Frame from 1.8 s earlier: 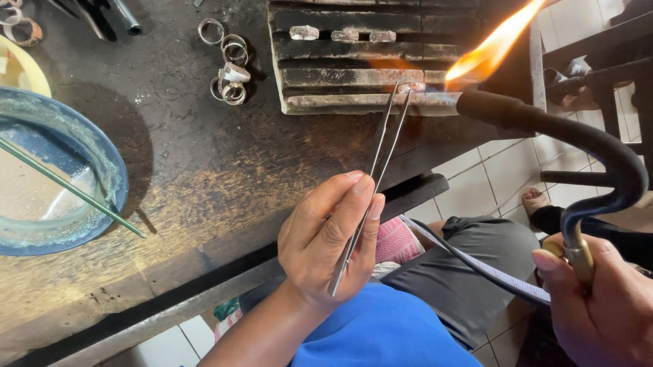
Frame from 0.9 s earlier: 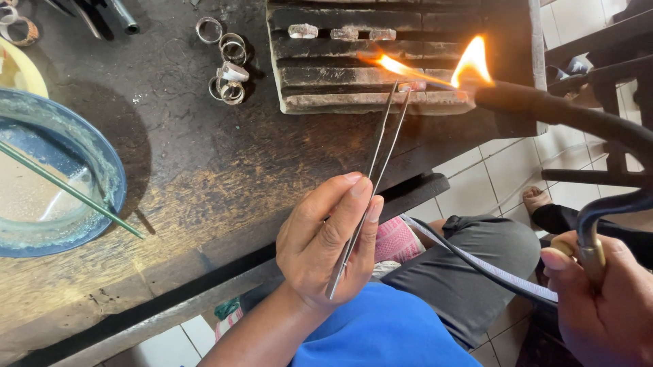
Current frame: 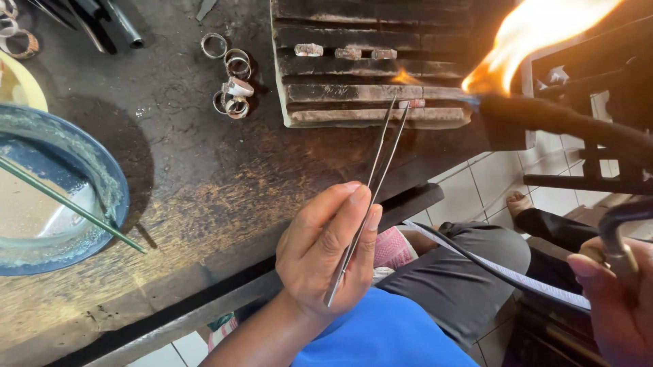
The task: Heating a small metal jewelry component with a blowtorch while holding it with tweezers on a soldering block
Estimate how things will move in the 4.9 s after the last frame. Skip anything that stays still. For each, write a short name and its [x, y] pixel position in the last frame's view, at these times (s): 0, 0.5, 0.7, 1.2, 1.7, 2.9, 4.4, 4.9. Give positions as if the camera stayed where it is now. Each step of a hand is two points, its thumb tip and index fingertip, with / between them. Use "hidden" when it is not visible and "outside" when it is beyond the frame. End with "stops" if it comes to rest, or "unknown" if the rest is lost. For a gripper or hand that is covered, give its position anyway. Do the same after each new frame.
gas blowtorch with curved black neck and brass handle: [647, 158] [631, 181] [627, 181] [627, 182] [623, 182] [633, 171] stops
right hand: [578, 254]/[581, 288] [564, 265]/[572, 254] [560, 262]/[567, 256] [563, 265]/[569, 255] [558, 264]/[569, 253] [607, 265]/[624, 237] [592, 255]/[601, 240] [590, 254]/[602, 240]

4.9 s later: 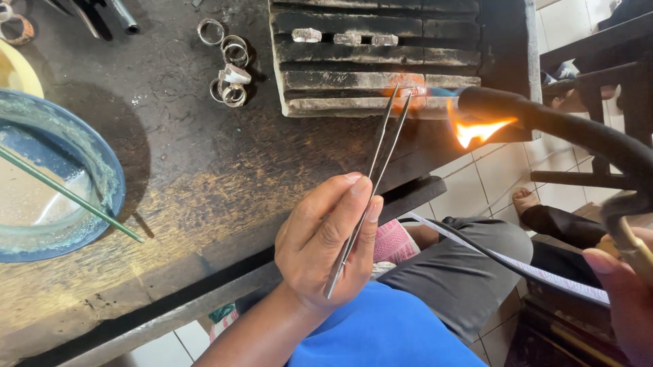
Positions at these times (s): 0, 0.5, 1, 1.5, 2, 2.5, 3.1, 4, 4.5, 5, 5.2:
long metal tweezers: [369, 190] [363, 194] [273, 225] [274, 223] [310, 206] [349, 186] [351, 190] stops
gas blowtorch with curved black neck and brass handle: [643, 168] outside [595, 155] [619, 152] [608, 154] [619, 162] [585, 167] [630, 207] [602, 177] [597, 175] [591, 175]
left hand: [373, 202]/[365, 186] [367, 208]/[358, 193] [278, 236]/[264, 226] [280, 227]/[267, 214] [316, 219]/[301, 205] [355, 196]/[344, 179] [356, 197]/[348, 183] [357, 205]/[348, 189] [359, 204]/[349, 188] stops
right hand: [598, 250]/[611, 235] [606, 231]/[592, 258] [500, 243]/[498, 242] [501, 228]/[494, 234] [492, 227]/[482, 238] [498, 228]/[490, 232] [491, 237]/[491, 236] [540, 238]/[537, 240] [519, 247]/[522, 241] stops

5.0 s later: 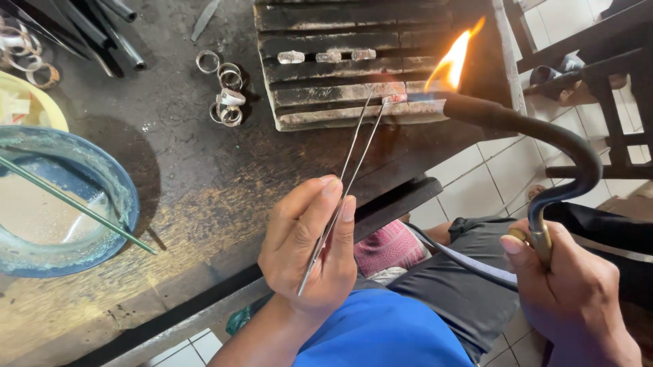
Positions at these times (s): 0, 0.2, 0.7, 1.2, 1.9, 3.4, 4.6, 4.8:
long metal tweezers: [341, 195] [342, 195] [344, 200] [346, 193] [349, 194] stops
gas blowtorch with curved black neck and brass handle: [588, 165] [582, 166] [589, 169] [629, 168] [626, 179] [639, 179] [617, 189] [616, 188]
left hand: [347, 203]/[336, 189] [347, 204]/[337, 191] [351, 208]/[339, 193] [351, 203]/[343, 188] [353, 203]/[346, 189] stops
right hand: [515, 243]/[520, 236] [518, 242]/[523, 233] [537, 244]/[545, 233] [569, 245]/[578, 228] [568, 253]/[580, 233] [565, 252]/[576, 237] stops

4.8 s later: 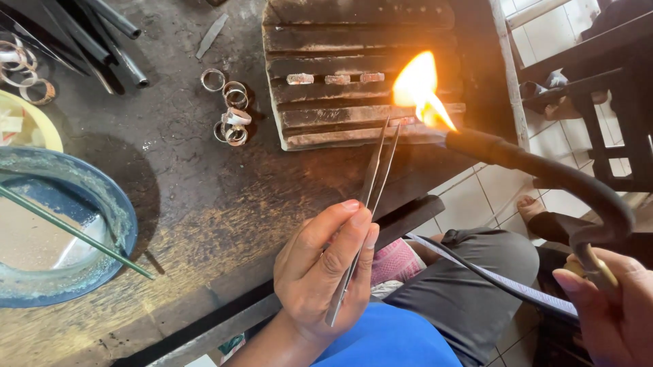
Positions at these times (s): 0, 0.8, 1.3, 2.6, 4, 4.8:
gas blowtorch with curved black neck and brass handle: [617, 212] [613, 210] [611, 210] [605, 219] [588, 195] [591, 196]
right hand: [565, 276]/[574, 259] [564, 275]/[575, 255] [564, 275]/[571, 256] [579, 278]/[586, 261] [557, 268]/[562, 253] [554, 268]/[558, 256]

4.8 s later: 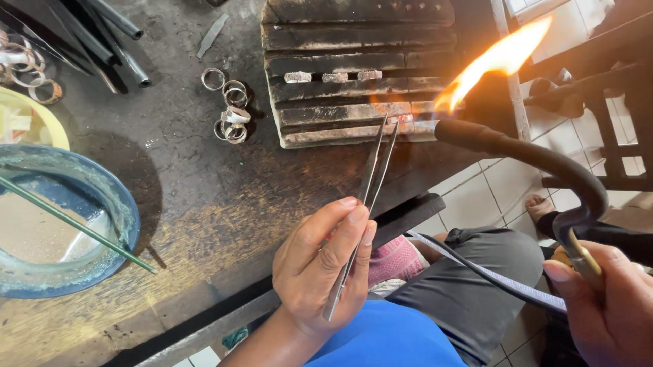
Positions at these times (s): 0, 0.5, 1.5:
gas blowtorch with curved black neck and brass handle: [594, 195] [639, 223] [595, 196]
right hand: [555, 267]/[559, 255] [572, 263]/[575, 257] [556, 267]/[569, 249]

